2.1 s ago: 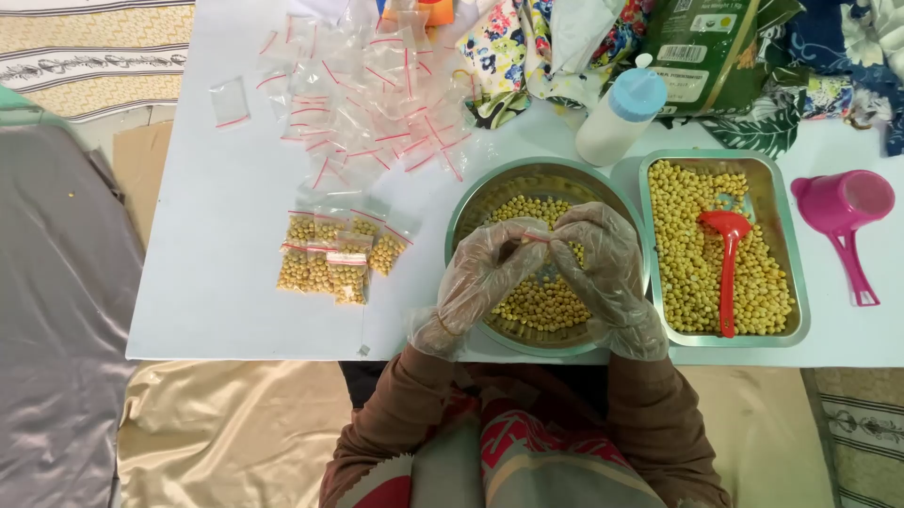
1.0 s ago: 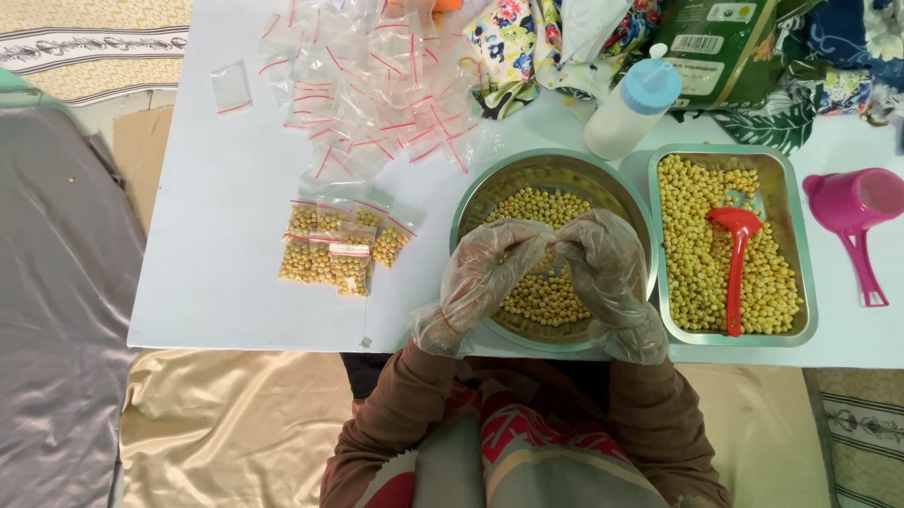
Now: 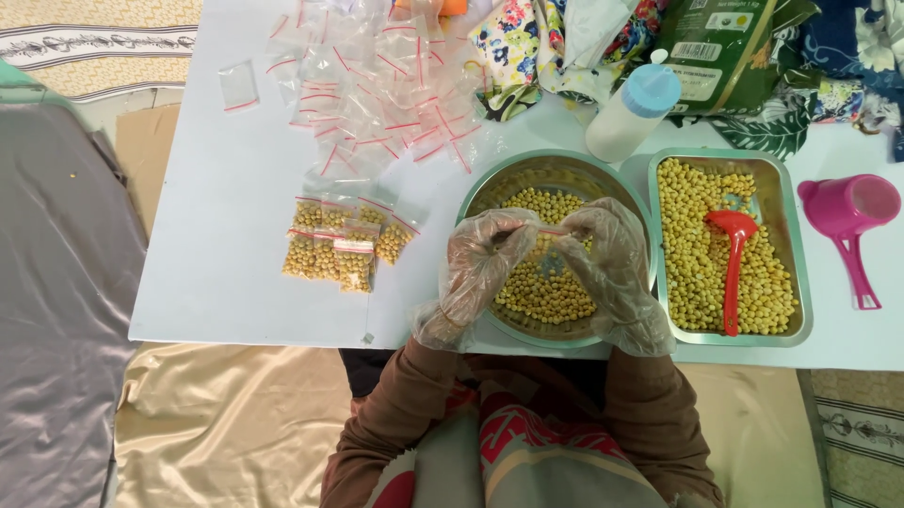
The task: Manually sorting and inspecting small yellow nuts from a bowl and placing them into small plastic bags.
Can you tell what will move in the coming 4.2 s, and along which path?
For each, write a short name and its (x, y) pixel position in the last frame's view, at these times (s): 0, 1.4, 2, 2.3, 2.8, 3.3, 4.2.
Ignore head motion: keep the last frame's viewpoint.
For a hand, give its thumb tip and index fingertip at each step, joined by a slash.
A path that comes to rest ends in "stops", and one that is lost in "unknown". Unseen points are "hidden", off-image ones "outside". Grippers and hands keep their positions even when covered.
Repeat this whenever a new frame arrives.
small zip bag of yellow nuts: (548, 243) (535, 225) (381, 255) (386, 251) (386, 266) (378, 249) (378, 249)
left hand: (537, 226)/(533, 225) (450, 245)/(442, 209) (387, 277)/(349, 255) (398, 273)/(377, 255) (439, 282)/(414, 251) (513, 302)/(497, 297) (465, 179)/(458, 165)
right hand: (561, 232)/(562, 227) (546, 218)/(552, 215) (395, 250)/(395, 241) (392, 238)/(394, 228) (517, 197)/(522, 176) (521, 294)/(507, 277) (531, 141)/(533, 129)

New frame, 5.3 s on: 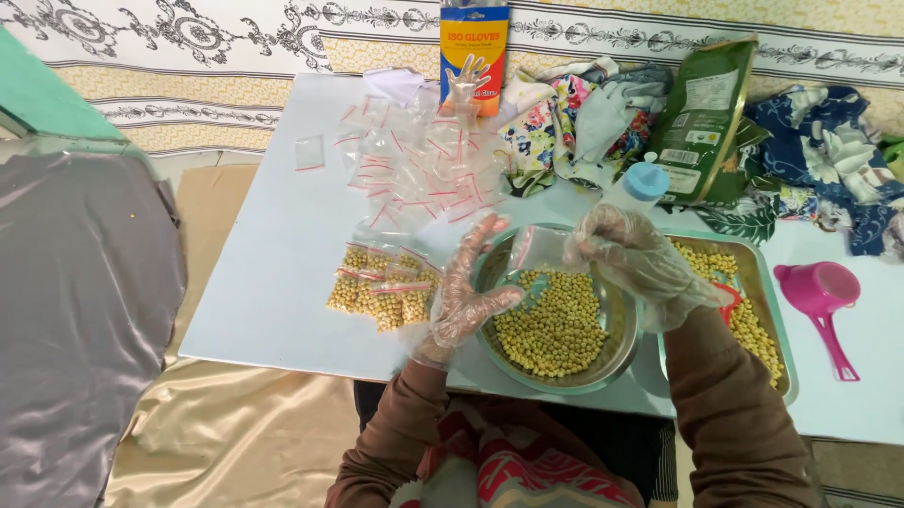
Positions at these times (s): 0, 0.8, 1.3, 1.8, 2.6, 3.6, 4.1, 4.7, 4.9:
small clear zip bag with red seal: (545, 250) (573, 332) (556, 325) (545, 321) (548, 322) (546, 314) (544, 317) (538, 322) (537, 323)
left hand: (527, 297)/(490, 214) (581, 376)/(590, 318) (585, 356)/(568, 302) (568, 342)/(552, 300) (563, 346)/(558, 308) (567, 330)/(553, 299) (565, 333)/(552, 295) (548, 345)/(547, 304) (551, 345)/(552, 302)
right hand: (581, 245)/(575, 246) (586, 324)/(571, 302) (581, 336)/(570, 318) (557, 325)/(561, 304) (563, 327)/(567, 324) (583, 327)/(581, 297) (558, 368)/(557, 328) (565, 330)/(557, 314) (550, 326)/(546, 315)

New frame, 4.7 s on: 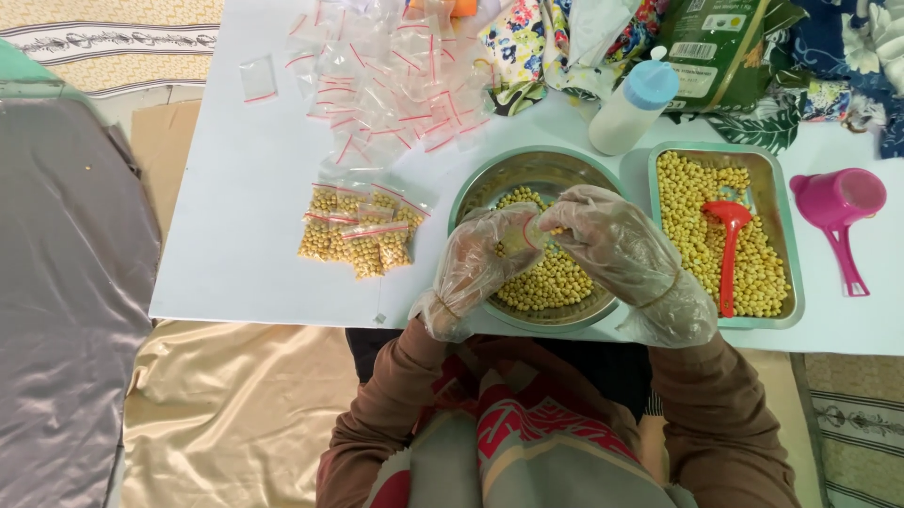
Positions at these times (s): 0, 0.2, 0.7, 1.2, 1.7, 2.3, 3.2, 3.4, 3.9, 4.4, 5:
left hand: (534, 260)/(534, 214) (538, 259)/(539, 212) (549, 238)/(532, 194) (545, 255)/(535, 205) (538, 252)/(535, 213) (549, 235)/(532, 198) (552, 238)/(535, 201) (548, 241)/(536, 206) (552, 238)/(539, 197) (550, 246)/(540, 206) (546, 246)/(540, 209)
right hand: (554, 243)/(545, 226) (536, 239)/(532, 228) (513, 306)/(506, 247) (559, 270)/(561, 231) (565, 225)/(561, 209) (542, 210)/(536, 179) (533, 252)/(545, 221) (553, 248)/(564, 203) (539, 247)/(551, 216) (537, 245)/(560, 202) (574, 234)/(560, 217)

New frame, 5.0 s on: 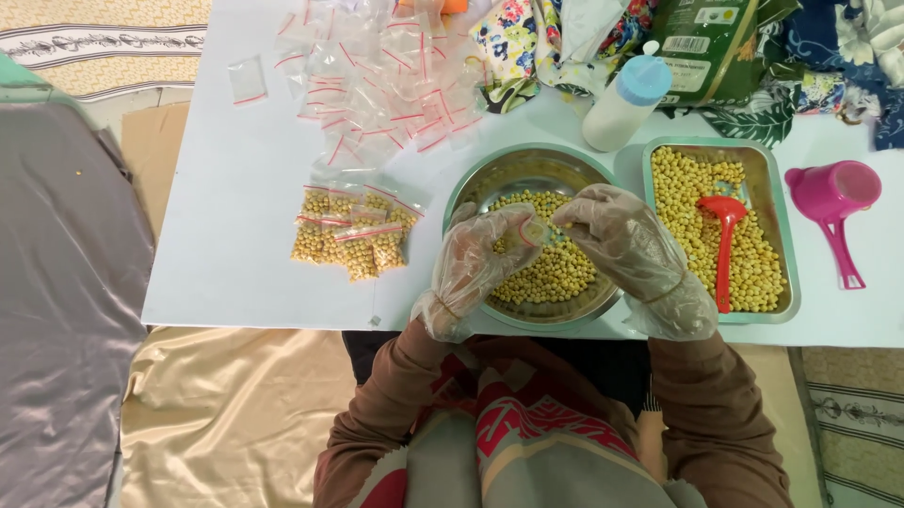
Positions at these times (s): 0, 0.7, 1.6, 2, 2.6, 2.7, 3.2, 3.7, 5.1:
small clear zip bag with red seal: (528, 233) (526, 232) (523, 229) (527, 231) (509, 221) (509, 223) (513, 225) (526, 230) (525, 231)
left hand: (541, 247)/(535, 210) (539, 232)/(529, 205) (546, 239)/(532, 210) (525, 230)/(521, 201) (545, 234)/(530, 203) (543, 232)/(531, 203) (540, 234)/(530, 201) (537, 234)/(530, 209) (536, 243)/(532, 214)
right hand: (569, 234)/(555, 218) (570, 224)/(554, 206) (559, 240)/(558, 244) (539, 236)/(532, 216) (513, 311)/(485, 271) (532, 262)/(518, 228) (541, 223)/(546, 195) (554, 230)/(552, 221) (557, 268)/(557, 223)

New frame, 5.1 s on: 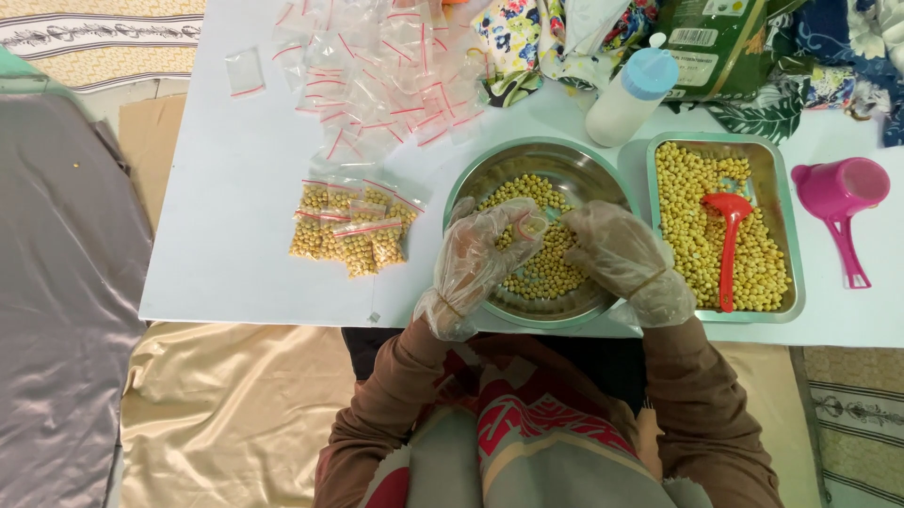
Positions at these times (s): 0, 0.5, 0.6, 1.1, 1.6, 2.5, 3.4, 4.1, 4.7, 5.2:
left hand: (538, 240)/(534, 210) (541, 234)/(532, 202) (534, 234)/(532, 198) (547, 236)/(534, 203) (539, 237)/(530, 201) (525, 229)/(526, 195) (540, 239)/(530, 204) (526, 225)/(520, 193) (537, 237)/(534, 201) (528, 244)/(525, 216)
right hand: (557, 263)/(558, 218) (563, 233)/(555, 223) (553, 233)/(546, 220) (534, 239)/(538, 198) (565, 277)/(560, 239) (534, 236)/(523, 216) (542, 257)/(545, 248) (553, 225)/(544, 206) (534, 255)/(547, 232) (545, 235)/(529, 218)

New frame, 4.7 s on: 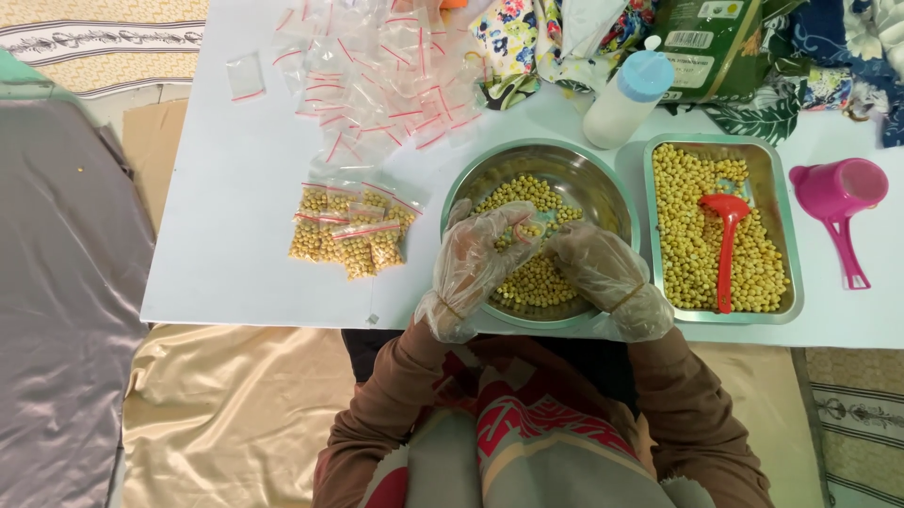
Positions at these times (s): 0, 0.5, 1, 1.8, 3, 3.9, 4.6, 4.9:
small clear zip bag with red seal: (523, 231) (524, 234) (522, 229) (552, 203) (557, 228) stops
left hand: (536, 239)/(533, 204) (528, 247)/(525, 219) (521, 225)/(509, 178) (567, 229)/(559, 200) (556, 216)/(560, 209) (556, 211)/(552, 205) (563, 224)/(560, 212) (551, 211)/(553, 204)
right hand: (536, 258)/(548, 235) (545, 237)/(529, 221) (521, 240)/(534, 219) (587, 200)/(563, 172) (561, 227)/(558, 207) (564, 201)/(572, 210) stops

